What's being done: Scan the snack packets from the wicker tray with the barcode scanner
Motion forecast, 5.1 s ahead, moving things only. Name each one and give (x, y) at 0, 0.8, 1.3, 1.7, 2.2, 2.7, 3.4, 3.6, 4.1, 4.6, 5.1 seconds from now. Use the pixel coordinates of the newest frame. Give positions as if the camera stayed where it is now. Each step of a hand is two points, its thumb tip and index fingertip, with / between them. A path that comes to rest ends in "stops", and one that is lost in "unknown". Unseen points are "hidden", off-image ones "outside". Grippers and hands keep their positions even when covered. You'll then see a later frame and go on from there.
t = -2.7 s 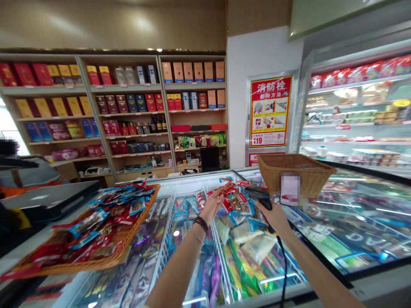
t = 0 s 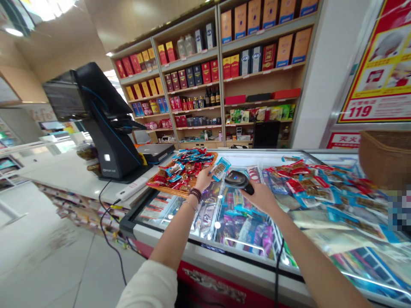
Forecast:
black barcode scanner: (239, 181) (361, 180) (303, 177) (240, 168) (225, 177) (223, 179) (238, 171) (237, 171) (234, 174) (258, 169) (349, 175)
blue snack packet: (220, 169) (282, 171) hidden hidden hidden hidden hidden hidden hidden hidden hidden
red snack packet: hidden hidden hidden hidden hidden (185, 172) (212, 166) (217, 171) (216, 171) (223, 171) (285, 166)
left hand: (214, 174)/(216, 171) (285, 171)/(283, 169) (241, 167)/(241, 158) (190, 170)/(190, 162) (190, 182)/(183, 176) (185, 180)/(186, 178) (218, 172)/(214, 170) (221, 176)/(217, 176) (221, 177)/(216, 177) (227, 175)/(224, 175) (291, 170)/(286, 169)
right hand: (241, 189)/(243, 186) (358, 187)/(361, 194) (302, 183)/(305, 187) (240, 175)/(243, 179) (225, 186)/(229, 184) (224, 187)/(228, 185) (234, 177)/(239, 184) (233, 177)/(239, 186) (231, 181)/(236, 186) (256, 175)/(261, 182) (342, 181)/(353, 194)

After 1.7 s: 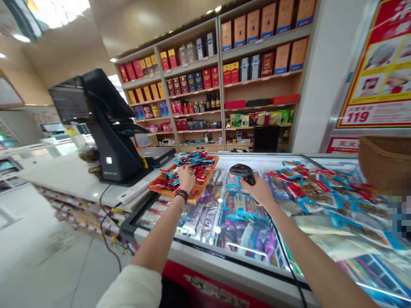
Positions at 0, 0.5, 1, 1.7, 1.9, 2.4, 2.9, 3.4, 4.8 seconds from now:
black barcode scanner: (242, 172) (226, 181) (225, 183) (240, 175) (239, 175) (236, 178) (260, 173) (350, 180) (229, 177)
red snack packet: hidden hidden (186, 176) (214, 170) (218, 175) (218, 175) (225, 174) (287, 171) hidden
left hand: (192, 173)/(192, 166) (191, 186)/(184, 180) (186, 183)/(188, 182) (219, 176)/(216, 174) (223, 180)/(219, 180) (223, 181)/(217, 181) (229, 179)/(226, 178) (292, 174)/(288, 173) (185, 175)/(181, 176)
right hand: (242, 179)/(245, 183) (227, 190)/(230, 188) (226, 191)/(229, 189) (236, 181)/(241, 188) (235, 181)/(241, 190) (233, 185)/(238, 190) (258, 179)/(263, 186) (343, 186)/(354, 199) (228, 184)/(232, 187)

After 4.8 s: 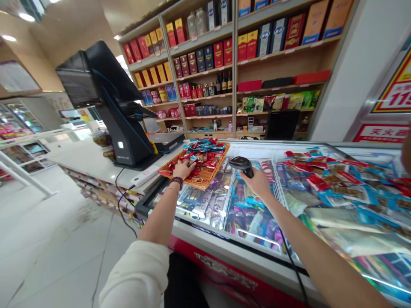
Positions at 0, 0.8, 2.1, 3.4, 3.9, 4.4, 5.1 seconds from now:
black barcode scanner: (241, 164) (241, 168) (253, 168) (329, 165) outside (300, 158) (257, 163)
blue snack packet: (191, 162) (207, 165) (234, 165) (260, 164) (316, 159) hidden hidden
left hand: (195, 162)/(190, 162) (208, 166)/(204, 170) (238, 172)/(234, 171) (261, 169)/(254, 166) (323, 165)/(320, 161) (220, 156)/(221, 149) (192, 168)/(186, 163)
right hand: (240, 172)/(244, 175) (241, 175)/(244, 175) (253, 176)/(255, 175) (327, 172)/(331, 181) outside (296, 165)/(300, 174) (255, 172)/(259, 175)

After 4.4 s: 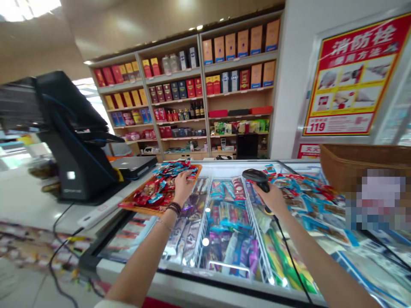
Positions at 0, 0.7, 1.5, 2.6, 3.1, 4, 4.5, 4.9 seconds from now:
black barcode scanner: (256, 178) (224, 186) (240, 183) (227, 192) (231, 189) (342, 192) (266, 180) (222, 185)
blue snack packet: hidden (158, 186) hidden (212, 187) (212, 188) hidden hidden hidden
left hand: (191, 180)/(192, 173) (161, 196)/(156, 191) unknown
right hand: (254, 185)/(259, 192) (222, 194)/(227, 197) (235, 189)/(241, 196) (227, 200)/(231, 201) (231, 197)/(235, 199) (337, 199)/(343, 208) (264, 188)/(269, 194) (221, 193)/(225, 195)

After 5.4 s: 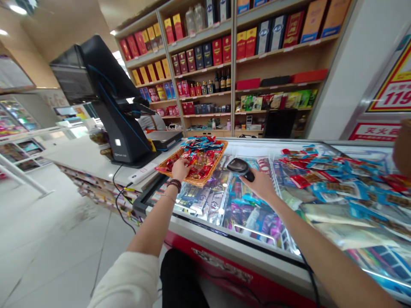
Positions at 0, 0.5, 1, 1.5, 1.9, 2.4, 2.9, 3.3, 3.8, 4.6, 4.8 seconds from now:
black barcode scanner: (240, 168) (254, 162) (256, 163) (249, 170) (273, 164) outside (353, 170) (264, 157) (244, 165) (257, 162) (257, 165)
red snack packet: (187, 163) (214, 154) (235, 160) (227, 160) (236, 163) (314, 160) hidden hidden hidden hidden hidden
red snack packet: hidden hidden hidden hidden hidden hidden hidden hidden (184, 161) (232, 156) (233, 160)
left hand: (193, 166)/(190, 165) (212, 147)/(217, 153) (239, 165)/(225, 149) (232, 168)/(217, 152) (241, 170)/(232, 155) (320, 161)/(306, 147) (266, 153)/(265, 143) (192, 155)/(188, 148) (187, 168)/(186, 169) (221, 153)/(225, 156) (227, 157)/(229, 159)
right hand: (242, 176)/(245, 175) (253, 170)/(256, 173) (255, 171)/(257, 174) (249, 178)/(253, 182) (271, 171)/(277, 178) outside (347, 176)/(350, 185) (261, 164)/(266, 171) (244, 173)/(248, 172) (255, 170)/(258, 172) (257, 173)/(260, 173)

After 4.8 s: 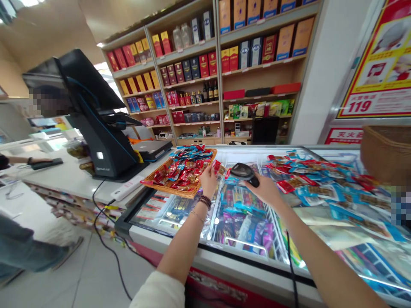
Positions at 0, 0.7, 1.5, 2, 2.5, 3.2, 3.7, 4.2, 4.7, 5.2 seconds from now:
black barcode scanner: (244, 173) (243, 181) (245, 183) (245, 182) (245, 183) (260, 179) (389, 178) (297, 162) (229, 174) (227, 176)
red snack packet: (222, 169) (222, 176) (223, 179) (223, 179) (222, 179) (270, 175) (316, 170) hidden hidden hidden
left hand: (215, 166)/(217, 168) (215, 171)/(218, 171) (215, 173)/(218, 176) stops
right hand: (245, 181)/(247, 181) (249, 189)/(248, 186) (251, 190)/(251, 189) (250, 190)/(251, 189) (250, 190)/(252, 190) (265, 188)/(266, 187) (389, 187)/(392, 195) (295, 169)/(298, 177) (230, 181)/(233, 181) (228, 184)/(232, 182)

